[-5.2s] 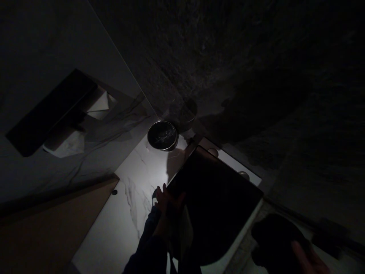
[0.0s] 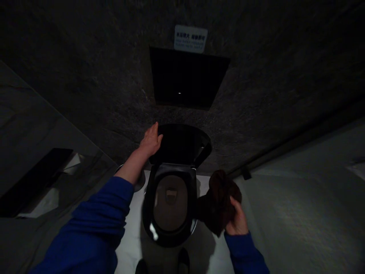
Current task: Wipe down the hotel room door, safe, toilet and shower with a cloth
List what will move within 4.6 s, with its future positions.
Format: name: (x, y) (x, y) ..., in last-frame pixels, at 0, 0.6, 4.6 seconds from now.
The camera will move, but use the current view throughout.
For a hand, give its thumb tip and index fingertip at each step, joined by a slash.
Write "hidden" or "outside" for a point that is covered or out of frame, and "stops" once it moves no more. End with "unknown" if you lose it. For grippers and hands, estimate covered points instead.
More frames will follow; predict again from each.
dark red cloth: hidden (197, 146) (188, 161)
left hand: (162, 137)/(157, 125) (154, 133)/(152, 125) (153, 198)/(148, 189)

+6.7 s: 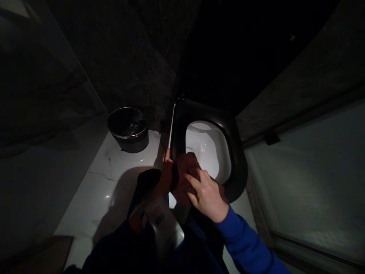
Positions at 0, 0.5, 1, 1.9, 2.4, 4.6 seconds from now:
dark red cloth: (187, 177) (216, 200) (229, 196) (217, 196) (196, 188) (220, 194)
right hand: (190, 189)/(185, 175) (226, 207)/(222, 197) (234, 202)/(231, 192) (221, 206)/(215, 190) (198, 198)/(192, 182) (224, 203)/(218, 189)

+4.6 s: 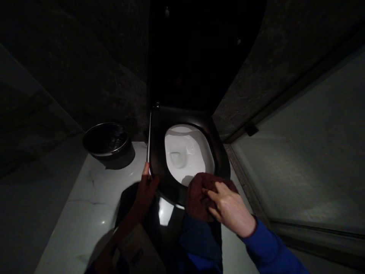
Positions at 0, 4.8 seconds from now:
dark red cloth: (205, 195) (252, 19)
left hand: (157, 176)/(147, 163) (154, 139)/(146, 131)
right hand: (210, 203)/(203, 190) (241, 22)/(249, 15)

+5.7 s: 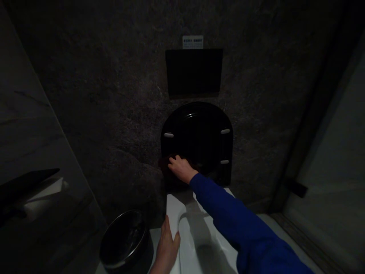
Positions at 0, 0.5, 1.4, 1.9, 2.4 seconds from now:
dark red cloth: (169, 165) (218, 130) (216, 168) (184, 190) (164, 140)
right hand: (173, 167)/(171, 168) (220, 134)/(222, 125) (222, 169)/(223, 158) (186, 183)/(187, 175) (164, 142)/(166, 125)

